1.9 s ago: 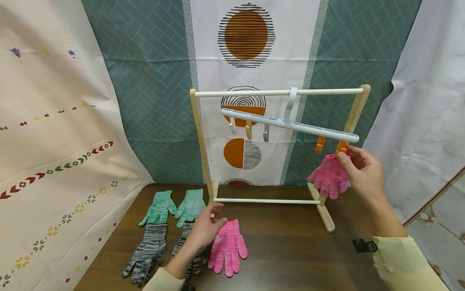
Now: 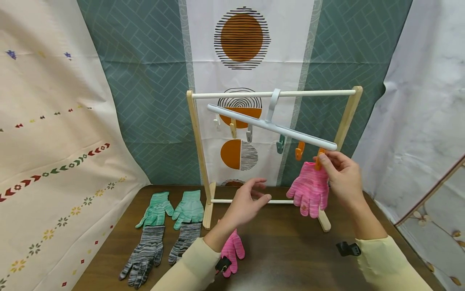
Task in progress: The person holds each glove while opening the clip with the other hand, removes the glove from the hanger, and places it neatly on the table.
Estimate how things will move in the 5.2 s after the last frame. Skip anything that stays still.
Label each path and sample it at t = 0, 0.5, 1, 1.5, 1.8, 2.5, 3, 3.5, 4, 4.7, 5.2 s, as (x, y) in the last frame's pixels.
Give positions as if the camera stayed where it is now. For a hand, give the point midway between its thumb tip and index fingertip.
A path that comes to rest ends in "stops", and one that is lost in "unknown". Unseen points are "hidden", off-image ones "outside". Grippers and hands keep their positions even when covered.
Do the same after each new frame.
pink knit glove: (310, 188) (302, 188) (294, 190) (292, 193) (291, 192) (288, 194) (284, 197) (278, 200) (271, 207) (265, 222) (265, 234)
pale blue clip hanger: (270, 126) (260, 127) (254, 128) (252, 128) (252, 127) (253, 128) (255, 127) (258, 126) stops
left hand: (267, 188) (280, 180) (287, 174) (287, 177) (286, 177) (283, 180) (279, 182) (272, 185) (264, 192) (259, 207) (258, 219)
right hand: (318, 155) (309, 155) (300, 156) (298, 156) (299, 154) (300, 153) (303, 152) (306, 152) (310, 152) stops

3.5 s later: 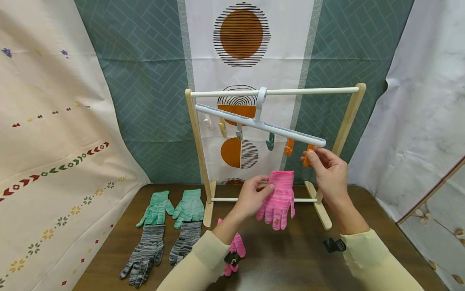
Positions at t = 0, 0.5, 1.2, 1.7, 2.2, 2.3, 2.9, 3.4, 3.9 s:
pink knit glove: (279, 199) (272, 206) (265, 221) (266, 232) (263, 239) (263, 239) (263, 241) stops
left hand: (273, 184) (265, 191) (259, 206) (258, 218) (254, 222) (254, 223) (253, 226) (252, 224) (250, 220)
right hand: (307, 151) (310, 150) (313, 149) (314, 149) (314, 149) (314, 149) (318, 150) (324, 156) (329, 163)

